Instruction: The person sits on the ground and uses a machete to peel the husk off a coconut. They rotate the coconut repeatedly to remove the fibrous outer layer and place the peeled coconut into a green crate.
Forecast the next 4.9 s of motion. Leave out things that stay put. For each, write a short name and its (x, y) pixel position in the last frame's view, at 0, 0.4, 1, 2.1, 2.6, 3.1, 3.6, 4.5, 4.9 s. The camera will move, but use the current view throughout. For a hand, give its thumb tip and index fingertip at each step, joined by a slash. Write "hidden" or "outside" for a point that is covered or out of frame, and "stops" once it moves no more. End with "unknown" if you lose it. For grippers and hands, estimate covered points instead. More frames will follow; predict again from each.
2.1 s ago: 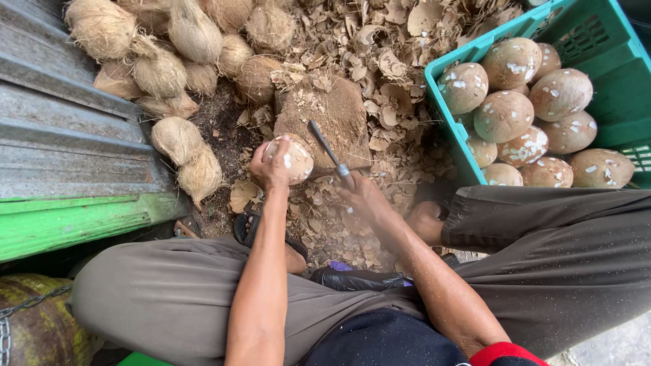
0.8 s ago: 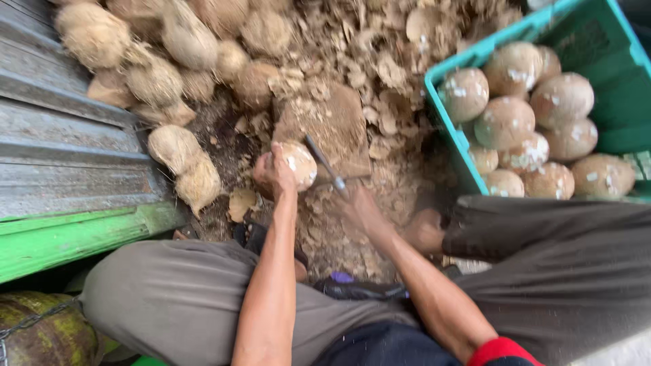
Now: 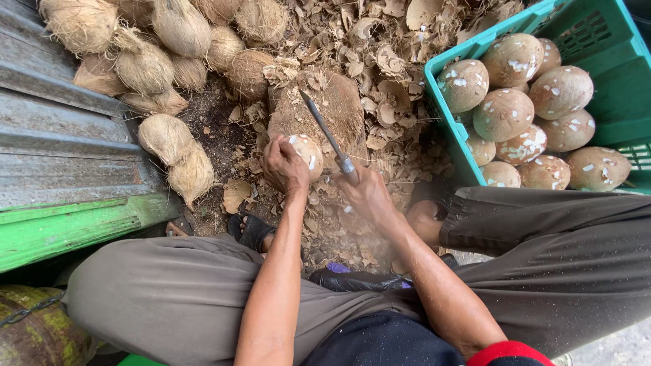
hatchet with wooden handle: (344, 163) (339, 172) (336, 169) (335, 170) (342, 163) (333, 173) (333, 173) (341, 160) (329, 167)
left hand: (280, 140)/(282, 137) (290, 141)/(289, 137) (292, 138)/(278, 137) (282, 136)/(259, 136) (277, 135)/(270, 135) (287, 133)/(276, 133) (285, 129)/(275, 136) (269, 123)/(269, 143) (273, 132)/(273, 142)
right hand: (341, 176)/(339, 181) (337, 179)/(339, 185) (327, 182)/(336, 195) (332, 185)/(332, 192) (333, 180)/(339, 190) (337, 186)/(337, 198) (331, 189)/(332, 199) (334, 179)/(339, 192) (327, 183)/(329, 193)

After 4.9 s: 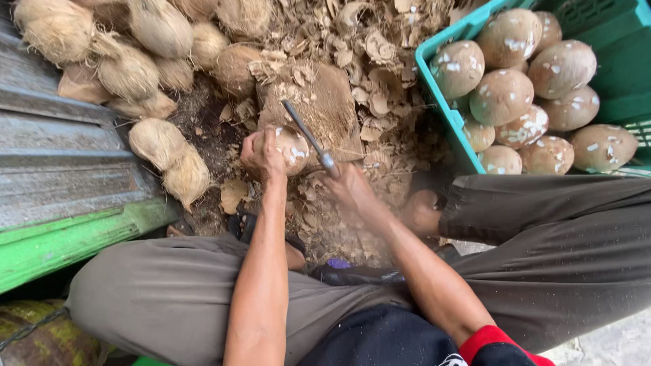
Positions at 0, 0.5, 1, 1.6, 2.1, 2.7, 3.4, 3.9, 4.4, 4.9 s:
hatchet with wooden handle: (325, 160) (327, 157) (338, 143) (333, 166) (332, 159) (316, 160) (307, 175) (383, 138) (307, 180) (332, 150)
smooth coconut with white patches: (285, 150) (282, 164) (282, 163) (288, 158) (282, 156) (320, 114) (607, 157) stops
brown fibrous coconut: (238, 70) (238, 70) (238, 70) (238, 70) (238, 70) (238, 70) (238, 70) (247, 89) (233, 94) (214, 99)
left hand: (267, 127)/(268, 136) (278, 153)/(265, 143) (301, 187)/(268, 139) (303, 170)/(274, 138) (296, 168)/(268, 138) (350, 127)/(312, 95) (239, 77)/(226, 72) (260, 130)/(246, 73) (242, 126)/(213, 76) (237, 122)/(202, 92)
right hand: (324, 176)/(327, 186) (325, 176)/(331, 184) (335, 164)/(339, 171) (342, 171)/(346, 173) (329, 177)/(334, 182) (315, 182)/(322, 187) (305, 191)/(316, 195) (361, 157)/(368, 163) (302, 194)/(300, 184) (333, 168)/(329, 161)

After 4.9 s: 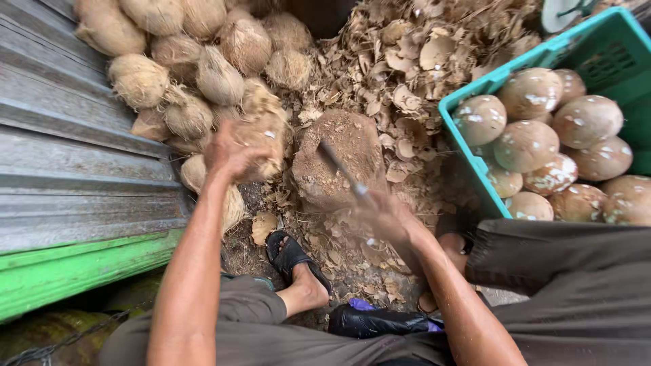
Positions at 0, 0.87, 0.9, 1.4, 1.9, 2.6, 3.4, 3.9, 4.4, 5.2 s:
hatchet with wooden handle: (358, 189) (367, 185) (357, 193) (364, 200) (368, 197) (419, 163) (376, 169) (375, 182) (382, 170) (387, 163)
brown fibrous coconut: (254, 140) (322, 168) (312, 168) (318, 174) (320, 176) (325, 181) (324, 174) (324, 173) (323, 171) (314, 178)
left hand: (272, 161)/(244, 134) (296, 148)/(302, 155) (299, 148)/(303, 153) (303, 150)/(305, 158) (304, 157)/(305, 155) (305, 160)/(300, 161) (330, 162)/(322, 153) (303, 157)/(290, 162) (302, 162)/(301, 167) (321, 175)/(295, 162)
right hand: (358, 206)/(355, 200) (356, 195)/(356, 196) (349, 200)/(348, 202) (358, 198)/(355, 213) (355, 207)/(358, 209) (378, 173)/(384, 195) (368, 191)/(377, 203) (371, 200)/(371, 208) (373, 192)/(374, 201) (380, 182)/(387, 182)

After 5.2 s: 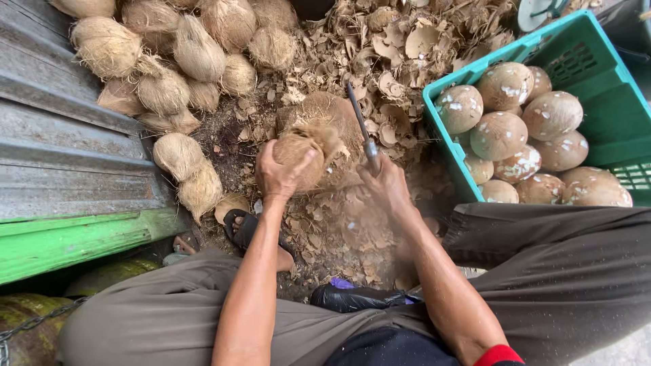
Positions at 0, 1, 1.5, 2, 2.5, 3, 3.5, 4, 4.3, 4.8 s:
hatchet with wooden handle: (370, 148) (350, 150) (350, 150) (350, 150) (350, 150) (350, 150) (350, 150) (350, 150) (358, 153) (381, 132)
brown fibrous coconut: (296, 162) (305, 167) (307, 170) (302, 167) (298, 150) (294, 138) (291, 139) (301, 138) (302, 148) (301, 152)
tuft of coconut husk fibers: (323, 138) (336, 153) (322, 162) (317, 159) (318, 171) (314, 190) (360, 277) hidden hidden hidden
left hand: (302, 160)/(276, 147) (306, 148)/(293, 145) (307, 152)/(294, 141) (304, 146)/(295, 136) (310, 138)/(295, 120) (325, 146)/(291, 98) (303, 121)/(269, 121) (328, 153)/(272, 107) (296, 132)/(268, 138) (295, 135)/(284, 144)
right hand: (361, 169)/(367, 169) (343, 196)/(339, 195) (341, 178)/(323, 151) (325, 169)/(323, 154) (317, 173)/(327, 172) (316, 205)/(315, 183) (384, 280)/(392, 259) (352, 33)/outside (367, 190)/(380, 165) (373, 168)/(378, 163)

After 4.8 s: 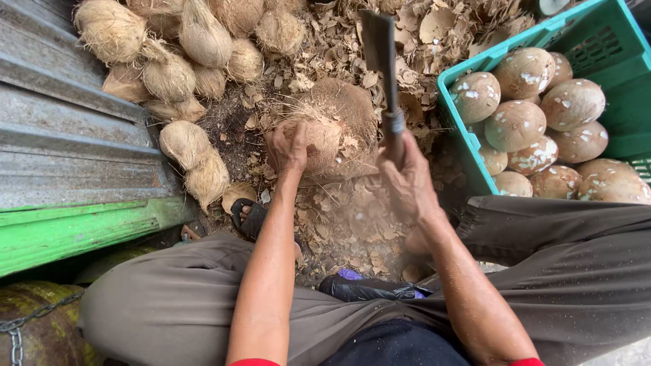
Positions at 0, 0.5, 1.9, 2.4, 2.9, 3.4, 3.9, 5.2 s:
hatchet with wooden handle: (393, 122) (405, 138) (386, 127) (395, 147) (372, 167) (357, 167) (361, 165) (364, 162)
left hand: (302, 125)/(290, 134) (299, 119)/(299, 129) (282, 139)/(287, 142) (299, 119)/(297, 119) (295, 115)/(294, 123) (302, 119)/(295, 124) (303, 118)/(298, 121) (285, 108)/(288, 132)
right hand: (383, 159)/(388, 154) (382, 167)/(384, 166) (379, 159)/(388, 162) (373, 167)/(377, 178) (354, 176)/(358, 192) (350, 184)/(352, 187) (354, 178)/(359, 187) (352, 183)/(356, 194)

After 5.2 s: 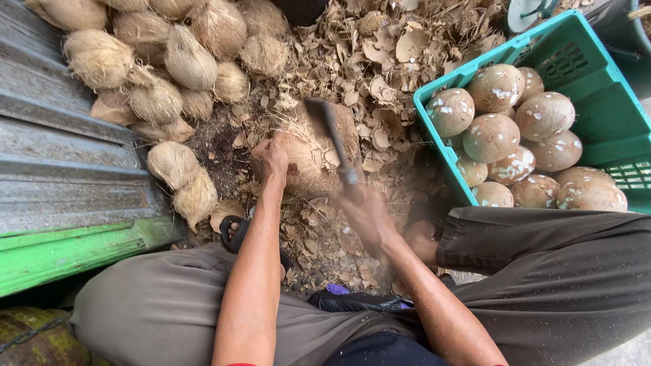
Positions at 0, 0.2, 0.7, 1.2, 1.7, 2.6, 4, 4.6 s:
hatchet with wooden handle: (348, 176) (356, 176) (336, 175) (365, 157) (353, 173) (342, 184) (353, 189) (344, 183)
brown fibrous coconut: (293, 156) (294, 156) (297, 155) (295, 156) (295, 165) (297, 165) (295, 170) (297, 175)
left hand: (272, 124)/(277, 148) (281, 131)/(282, 152) (282, 127)/(286, 149) (286, 127)/(285, 150) (277, 138)/(282, 138) (275, 134)/(282, 150) (280, 145)/(286, 157) (289, 153)/(284, 164)
right hand: (338, 196)/(342, 207) (336, 188)/(341, 206) (330, 192)/(330, 200) (350, 182)/(351, 191) (345, 190)/(344, 194) (333, 193)/(338, 202) (335, 189)/(339, 203) (338, 199)/(346, 200)

